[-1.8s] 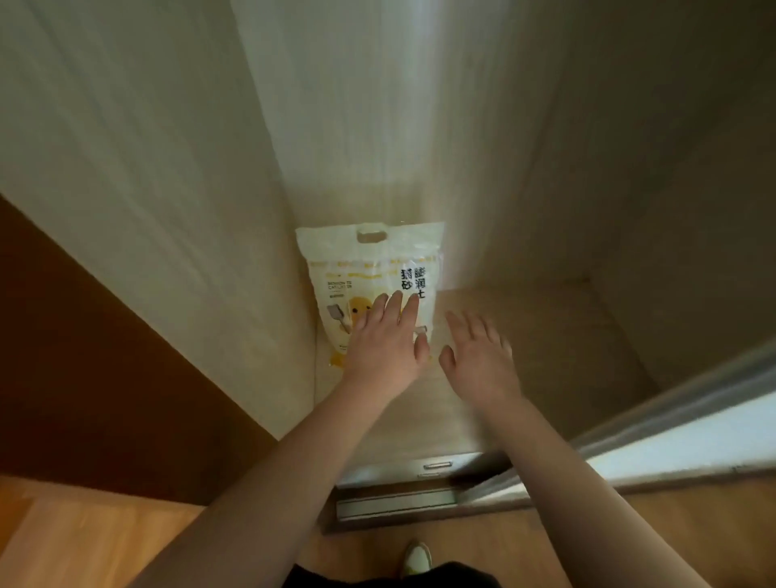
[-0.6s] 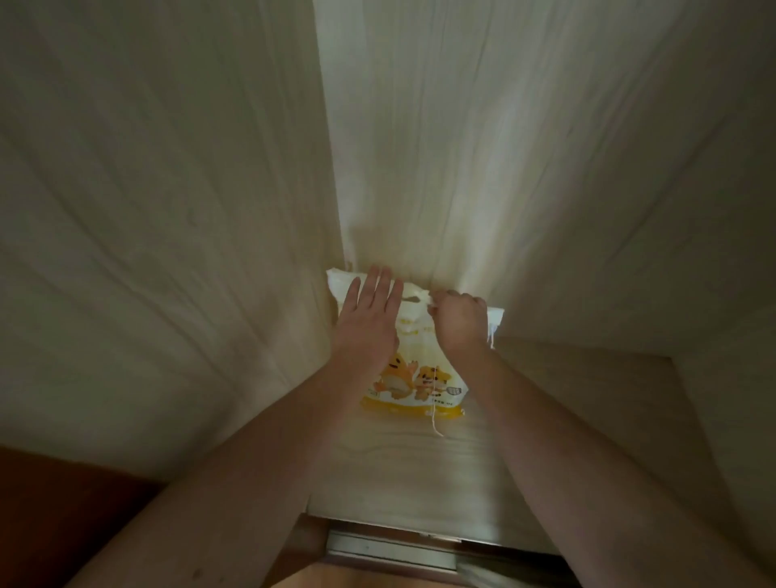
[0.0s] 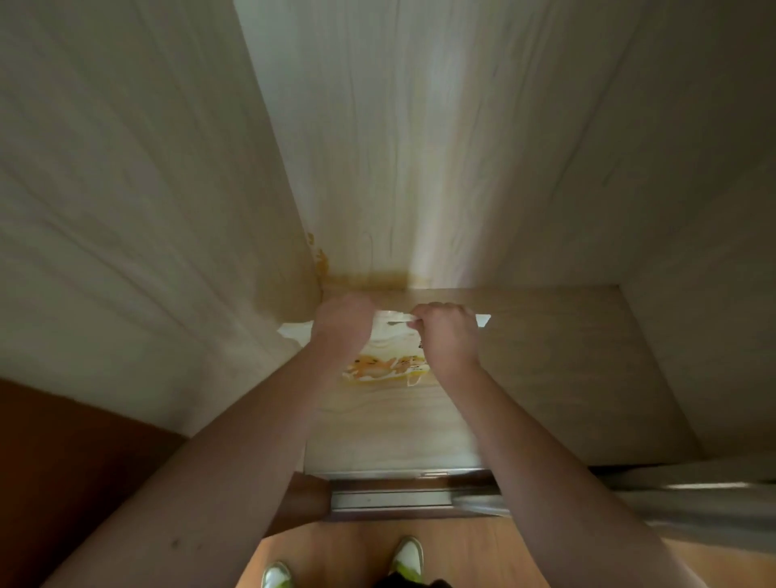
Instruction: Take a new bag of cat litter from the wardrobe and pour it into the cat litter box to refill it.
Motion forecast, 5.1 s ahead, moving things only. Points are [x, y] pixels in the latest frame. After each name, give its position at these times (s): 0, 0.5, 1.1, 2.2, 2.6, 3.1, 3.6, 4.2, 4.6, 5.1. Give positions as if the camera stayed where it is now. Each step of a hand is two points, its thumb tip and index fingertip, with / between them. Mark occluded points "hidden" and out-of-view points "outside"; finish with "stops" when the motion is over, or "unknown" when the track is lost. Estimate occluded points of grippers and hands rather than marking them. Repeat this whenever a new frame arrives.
white and yellow cat litter bag: [390, 346] [393, 404] outside outside outside hidden hidden hidden hidden hidden
left hand: [351, 315]/[362, 318] [413, 308]/[400, 303] [441, 458]/[419, 437] outside outside unknown
right hand: [413, 322]/[414, 325] [448, 314]/[449, 303] [492, 451]/[502, 420] outside unknown

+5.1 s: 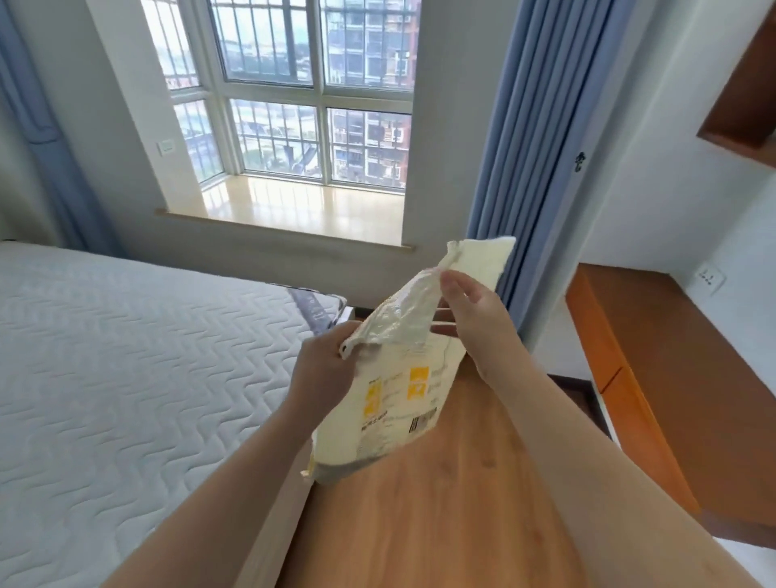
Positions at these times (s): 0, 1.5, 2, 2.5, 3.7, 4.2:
white and yellow cat litter bag: [400, 370] [449, 185] [452, 168] [449, 158] [421, 162] [412, 197]
left hand: [358, 337]/[373, 331] [423, 157]/[428, 157] [439, 142]/[443, 141] [453, 130]/[456, 132] [413, 184]/[412, 187] [395, 217]/[392, 227]
right hand: [441, 274]/[429, 279] [455, 237]/[450, 249] [475, 217]/[452, 224] [456, 208]/[440, 211] [428, 212]/[424, 221] [417, 225]/[407, 239]

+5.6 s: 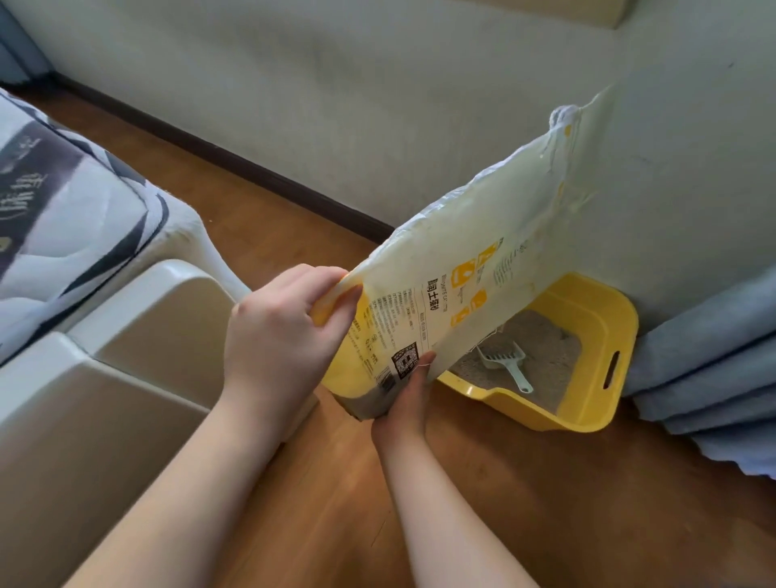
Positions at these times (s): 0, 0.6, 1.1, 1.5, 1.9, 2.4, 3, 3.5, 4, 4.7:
white and yellow cat litter bag: [467, 267] [465, 277] [481, 312] [474, 315] [461, 318] [447, 318] [437, 311] [455, 325] [437, 338] [447, 330]
left hand: [357, 285]/[351, 281] [375, 296]/[373, 291] [417, 332]/[399, 338] [402, 328]/[396, 330] [404, 323]/[401, 323] [406, 312]/[400, 313] [379, 311]/[381, 307] [397, 318]/[402, 317] [393, 305]/[397, 298] [401, 294]/[405, 271]
right hand: [429, 351]/[409, 341] [429, 360]/[458, 356] [426, 370]/[449, 367] [425, 374]/[446, 374] [425, 376]/[444, 379] [417, 365]/[423, 367] [397, 362]/[423, 354] [419, 372]/[434, 369] [402, 383]/[419, 387] [396, 377]/[409, 381]

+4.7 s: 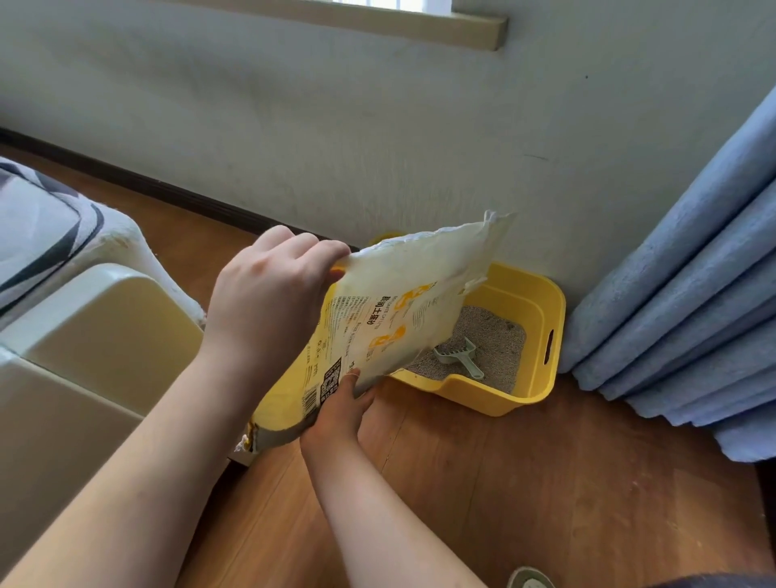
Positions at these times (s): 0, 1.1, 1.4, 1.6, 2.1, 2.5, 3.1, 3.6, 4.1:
white and yellow cat litter bag: [388, 313] [379, 306] [375, 312] [364, 306] [380, 305] [383, 299] [421, 298] [465, 288] [478, 300]
left hand: [333, 269]/[336, 250] [317, 263]/[331, 248] [331, 260]/[344, 237] [322, 250]/[348, 230] [339, 253]/[352, 229] [338, 246]/[353, 225] [368, 237]/[383, 217] [424, 206]/[446, 191] [444, 219]/[471, 204]
right hand: [349, 371]/[365, 376] [364, 352]/[374, 357] [358, 359]/[368, 365] [348, 357]/[351, 356] [363, 358]/[372, 358] [366, 353]/[375, 351] [391, 351]/[404, 352] [421, 344]/[434, 350] [428, 351]/[444, 358]

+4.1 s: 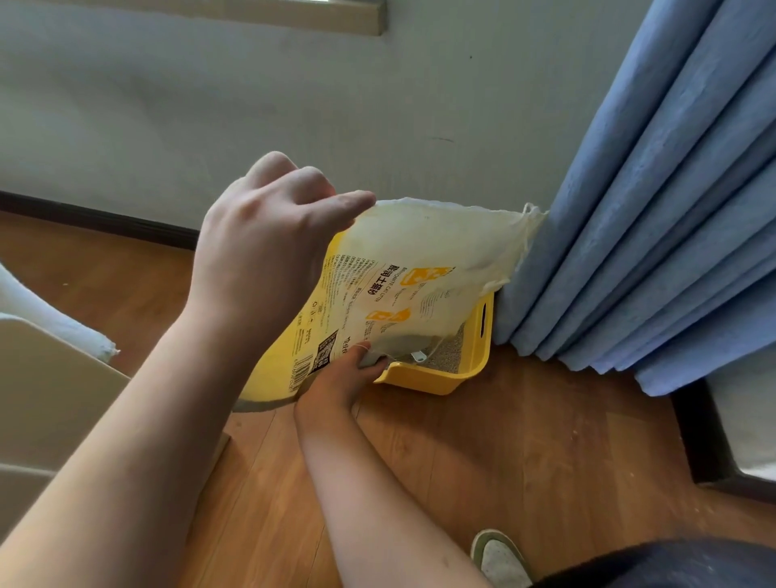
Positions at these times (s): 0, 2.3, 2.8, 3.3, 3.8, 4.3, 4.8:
white and yellow cat litter bag: [394, 289] hidden hidden [318, 268] [339, 291] [326, 296] [326, 272]

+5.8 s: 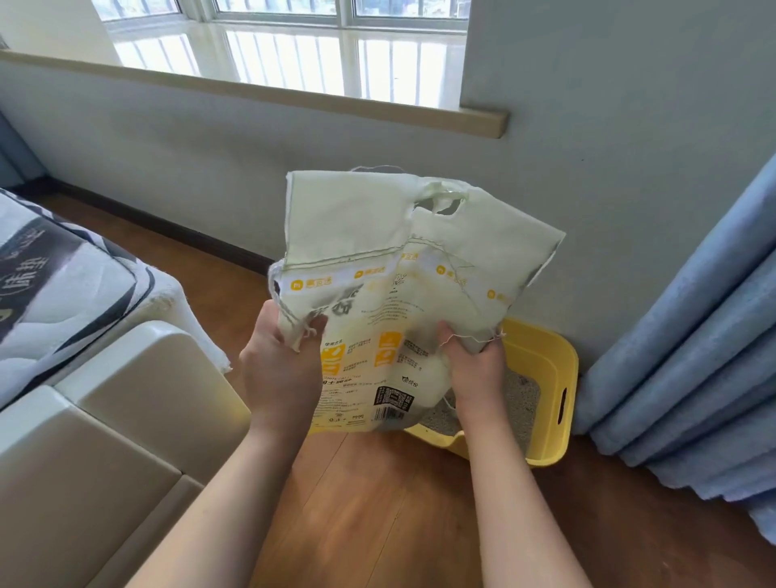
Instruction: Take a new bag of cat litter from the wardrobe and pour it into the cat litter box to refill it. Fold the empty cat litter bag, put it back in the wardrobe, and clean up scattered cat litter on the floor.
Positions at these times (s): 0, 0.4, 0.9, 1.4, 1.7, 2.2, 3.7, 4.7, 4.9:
white and yellow cat litter bag: [390, 297] [389, 309] [386, 262] [398, 113] hidden hidden hidden hidden hidden
left hand: [317, 313]/[302, 319] [323, 315]/[298, 305] [314, 252]/[273, 204] outside unknown
right hand: [437, 326]/[451, 309] [447, 309]/[472, 290] [425, 288]/[450, 280] [451, 124]/[475, 122] unknown

